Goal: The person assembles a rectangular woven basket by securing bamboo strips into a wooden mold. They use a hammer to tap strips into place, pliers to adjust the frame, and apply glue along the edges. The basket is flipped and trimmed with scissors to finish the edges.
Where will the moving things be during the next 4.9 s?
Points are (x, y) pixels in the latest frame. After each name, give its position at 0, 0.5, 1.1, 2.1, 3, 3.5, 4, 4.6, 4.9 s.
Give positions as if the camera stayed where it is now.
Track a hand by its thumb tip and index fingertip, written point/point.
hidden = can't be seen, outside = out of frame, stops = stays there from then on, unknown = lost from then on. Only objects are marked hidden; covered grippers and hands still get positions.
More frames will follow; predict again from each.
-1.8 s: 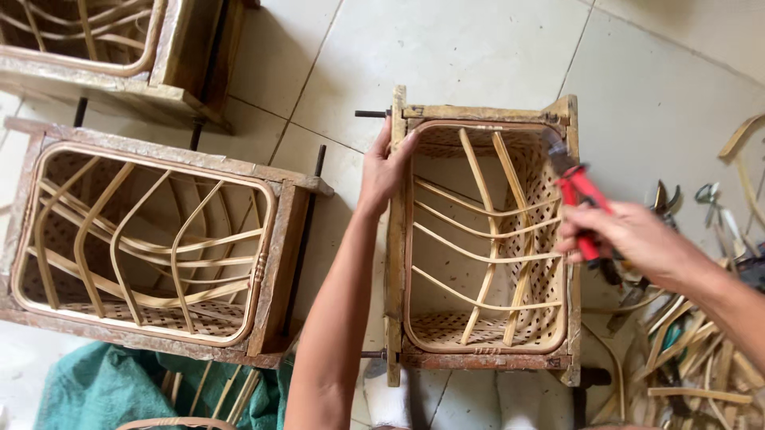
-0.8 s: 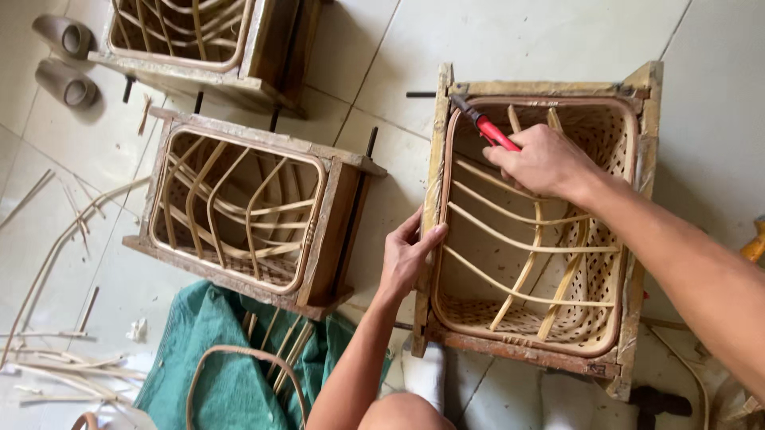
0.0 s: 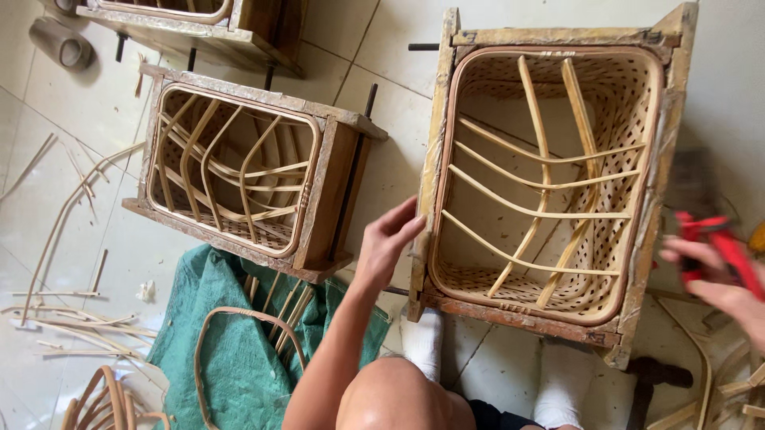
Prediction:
red and black pliers: (705, 233) (509, 159) (514, 162) (714, 214) (667, 225) stops
small glue bottle with red cap: hidden hidden hidden (658, 267) (674, 127) (576, 59) (561, 56) (570, 57) (602, 60)
left hand: (422, 224)/(415, 200) (448, 171)/(442, 153) (456, 176)/(441, 157) (479, 306)/(478, 274) (468, 103)/(422, 76) (468, 99)/(442, 65) (471, 105)/(443, 65) stops
right hand: (640, 296)/(632, 268) (535, 185)/(557, 196) (543, 186)/(561, 192) (699, 263)/(718, 253) (651, 151)/(677, 116) (567, 85)/(579, 50) (557, 76)/(565, 44) (571, 71)/(578, 43) (603, 79)/(611, 51)

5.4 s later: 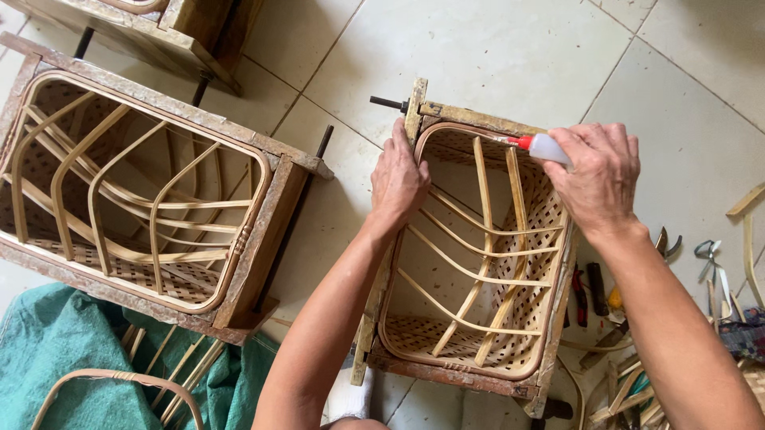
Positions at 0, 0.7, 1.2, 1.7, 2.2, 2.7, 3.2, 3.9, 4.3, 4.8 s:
small glue bottle with red cap: (544, 147) (562, 157) (571, 157) (590, 164) (600, 220) (581, 227) (616, 193) (634, 196) (578, 262) (579, 239)
left hand: (420, 164)/(396, 118) (418, 165)/(394, 119) (419, 166)/(394, 119) (418, 166)/(396, 118) (414, 163)/(394, 113) (410, 161)/(390, 111) (413, 163)/(393, 114) (420, 163)/(397, 115) (432, 157)/(399, 118) (396, 244)/(374, 207)
right hand: (538, 159)/(552, 140) (560, 169)/(572, 149) (569, 168)/(580, 151) (588, 170)/(601, 158) (595, 225)/(595, 217) (583, 228)/(575, 232) (601, 206)/(627, 184) (619, 213)/(640, 196) (579, 264)/(570, 261) (577, 239)/(570, 243)

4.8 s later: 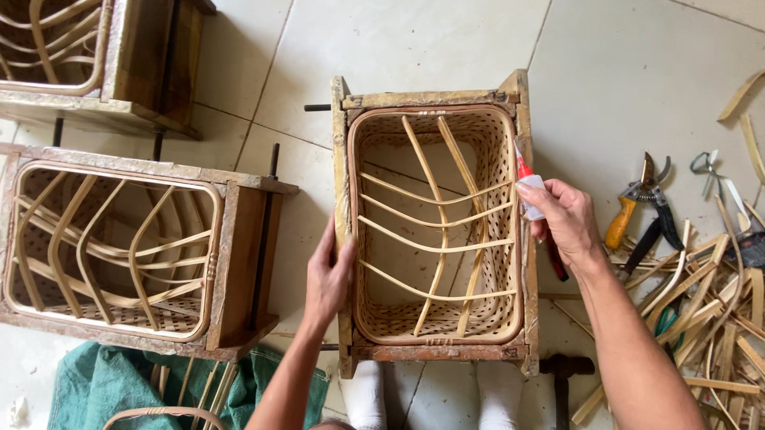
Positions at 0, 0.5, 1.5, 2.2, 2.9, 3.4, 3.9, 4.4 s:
small glue bottle with red cap: (531, 192) (532, 232) (532, 267) (536, 319) (554, 371) (541, 352) (541, 348) (516, 345)
left hand: (353, 240)/(330, 212) (355, 251)/(338, 224) (357, 251)/(338, 224) (358, 253)/(339, 225) (358, 278)/(341, 248) (374, 342)/(345, 302) stops
right hand: (525, 192)/(526, 198) (530, 232)/(526, 234) (529, 267)/(526, 273) (534, 319)/(527, 321) (547, 375)/(542, 364) (544, 369)/(544, 336) (546, 366)/(544, 333) (525, 363)/(519, 332)

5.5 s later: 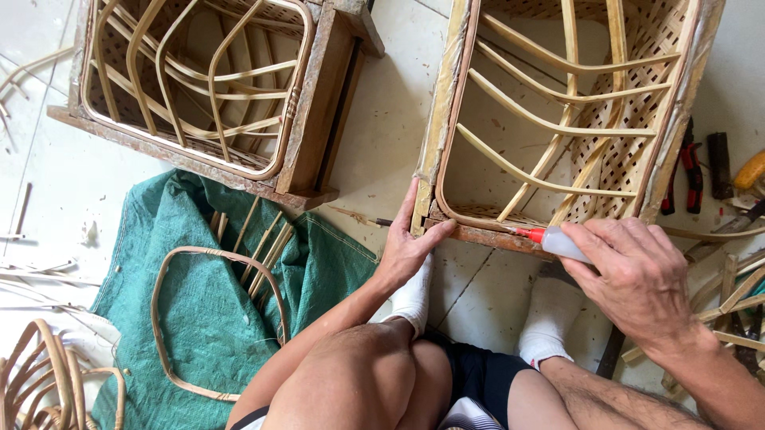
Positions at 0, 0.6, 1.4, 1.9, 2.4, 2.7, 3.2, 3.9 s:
small glue bottle with red cap: (561, 242) (533, 241) (521, 239) (509, 167) (463, 156) (458, 135) (472, 102) (494, 49)
left hand: (449, 226)/(417, 178) (447, 227)/(416, 180) (444, 227)/(415, 179) (439, 216)/(423, 184) stops
right hand: (568, 262)/(569, 227) (539, 262)/(542, 227) (524, 257)/(526, 225) (530, 167)/(509, 144) (479, 147)/(448, 137) (473, 125)/(446, 119) (491, 86)/(463, 79) (515, 24)/(494, 19)

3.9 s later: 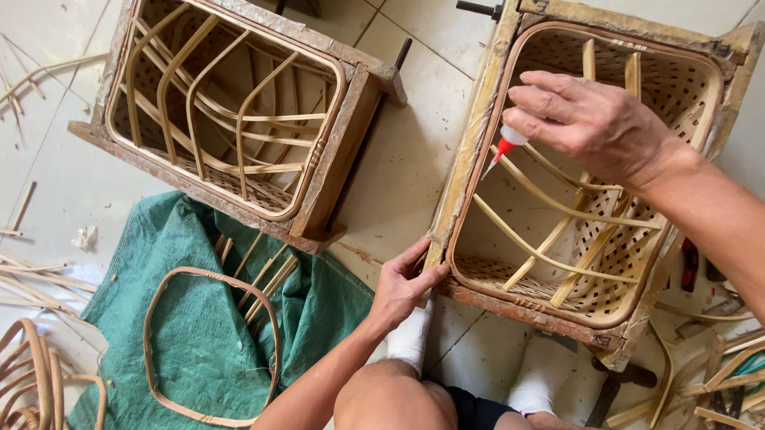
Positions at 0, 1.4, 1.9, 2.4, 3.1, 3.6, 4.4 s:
small glue bottle with red cap: (514, 134) (545, 48) outside (668, 23) (652, 42) (701, 55) outside
right hand: (535, 115)/(517, 109) (562, 26)/(544, 17) outside (669, 43)/(681, 15) (656, 58)/(671, 35) (709, 65)/(725, 49) outside

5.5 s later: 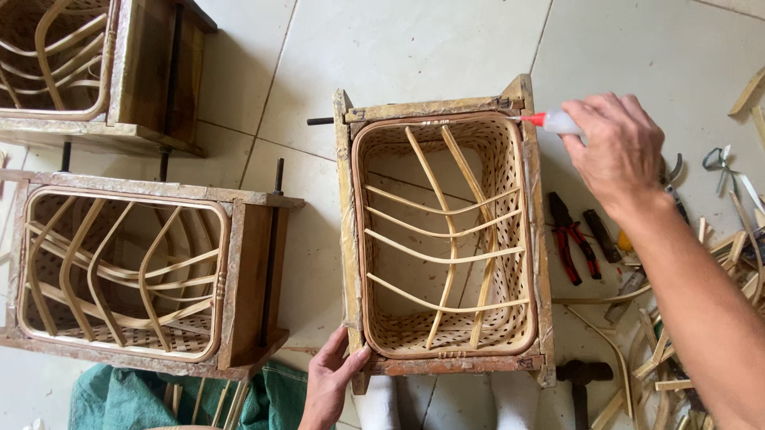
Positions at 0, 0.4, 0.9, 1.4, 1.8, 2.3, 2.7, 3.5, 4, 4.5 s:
small glue bottle with red cap: (558, 121) (543, 207) (559, 285) (551, 293) (555, 314) (561, 348) (559, 370) (566, 361) (550, 366) (528, 366)
left hand: (363, 349)/(353, 321) (363, 351)/(354, 322) (365, 353)/(355, 322) (366, 355)/(355, 323) (366, 355)/(356, 322) (370, 359)/(358, 324) (373, 360)/(359, 325) (385, 360)/(353, 319) stops
right hand: (562, 131)/(569, 114) (544, 208)/(540, 206) (557, 291)/(551, 284) (552, 296)/(547, 297) (556, 318)/(547, 316) (562, 353)/(554, 349) (559, 374)/(552, 371) (576, 379)/(572, 347) (563, 382)/(555, 352) (543, 388)/(534, 353)

